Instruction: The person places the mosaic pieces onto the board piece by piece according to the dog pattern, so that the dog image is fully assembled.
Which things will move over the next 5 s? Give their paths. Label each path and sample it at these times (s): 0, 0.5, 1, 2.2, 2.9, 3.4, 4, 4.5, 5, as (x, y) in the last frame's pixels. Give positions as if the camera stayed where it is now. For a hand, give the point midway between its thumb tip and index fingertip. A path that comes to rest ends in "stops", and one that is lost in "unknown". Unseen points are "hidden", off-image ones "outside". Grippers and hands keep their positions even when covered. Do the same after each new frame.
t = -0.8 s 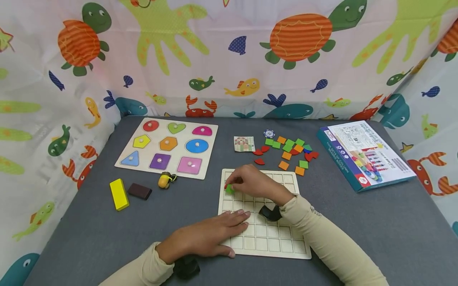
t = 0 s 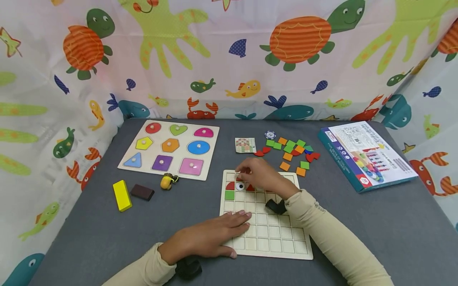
red quarter-circle tile: (260, 163) (260, 163) (257, 163) (227, 206) stops
red quarter-circle tile: (266, 150) (266, 150) (266, 150) (266, 150) (266, 150) (266, 149) (271, 153) (253, 170) (239, 194)
right hand: (240, 174) (262, 161) (258, 163) (229, 202) (243, 171) (262, 151) (269, 155) (254, 169) (238, 193)

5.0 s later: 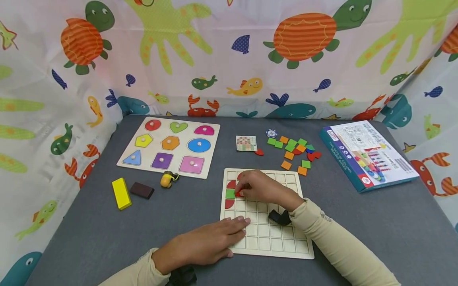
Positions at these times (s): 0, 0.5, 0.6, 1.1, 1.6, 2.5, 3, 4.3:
red quarter-circle tile: (259, 152) (259, 152) (259, 152) (259, 152) (265, 156) (256, 170) (242, 203) (242, 204)
right hand: (240, 192) (243, 181) (249, 169) (261, 151) (266, 156) (255, 173) (241, 200) (279, 162)

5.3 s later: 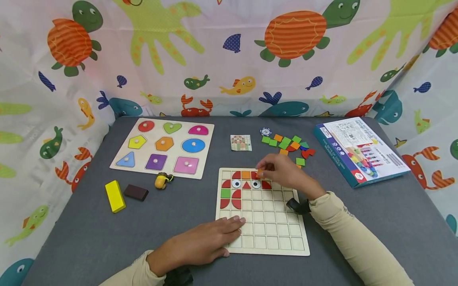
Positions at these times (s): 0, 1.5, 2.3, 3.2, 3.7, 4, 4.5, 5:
orange square tile: (260, 172) (247, 205) stops
red quarter-circle tile: (291, 149) (290, 149) (273, 159) (256, 194) stops
right hand: (260, 172) (288, 150) (273, 157) (254, 191) (288, 159) (302, 154) (309, 159) (303, 158)

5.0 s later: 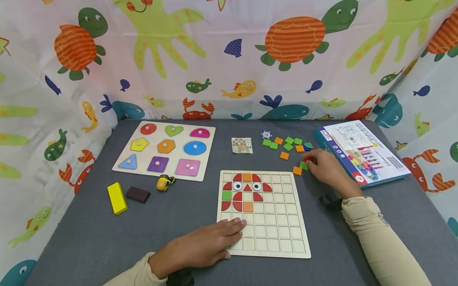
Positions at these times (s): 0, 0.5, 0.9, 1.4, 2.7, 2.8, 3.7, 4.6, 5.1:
red quarter-circle tile: (308, 159) (272, 184) (259, 207) stops
green square tile: (304, 165) (304, 165) (304, 165) (304, 165) (304, 165) (304, 165) (301, 163) (271, 184) (248, 218)
right hand: (304, 160) (273, 182) (260, 204) (257, 200) (306, 151) (304, 153) (299, 162) (272, 182) (248, 214)

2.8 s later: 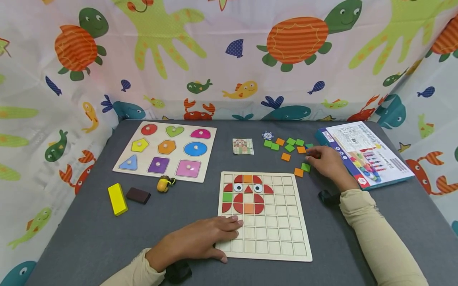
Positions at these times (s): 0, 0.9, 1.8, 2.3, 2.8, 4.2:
green square tile: (306, 167) (302, 164) (272, 186) (249, 220) stops
right hand: (306, 155) (301, 164) (273, 184) (249, 216) (248, 217) (289, 146)

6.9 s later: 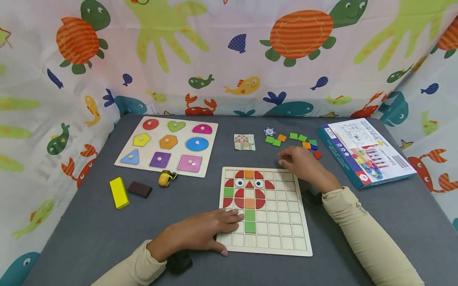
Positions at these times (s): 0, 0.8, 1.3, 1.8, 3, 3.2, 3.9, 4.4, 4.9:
green square tile: (277, 143) (278, 146) (282, 150) (273, 168) (251, 240) stops
orange square tile: (288, 154) (288, 154) (288, 154) (288, 154) (288, 154) (288, 154) (288, 157) (273, 171) (262, 213)
right hand: (279, 160) (275, 148) (280, 145) (273, 166) (250, 229) (256, 201) (286, 156) (274, 168) (263, 209)

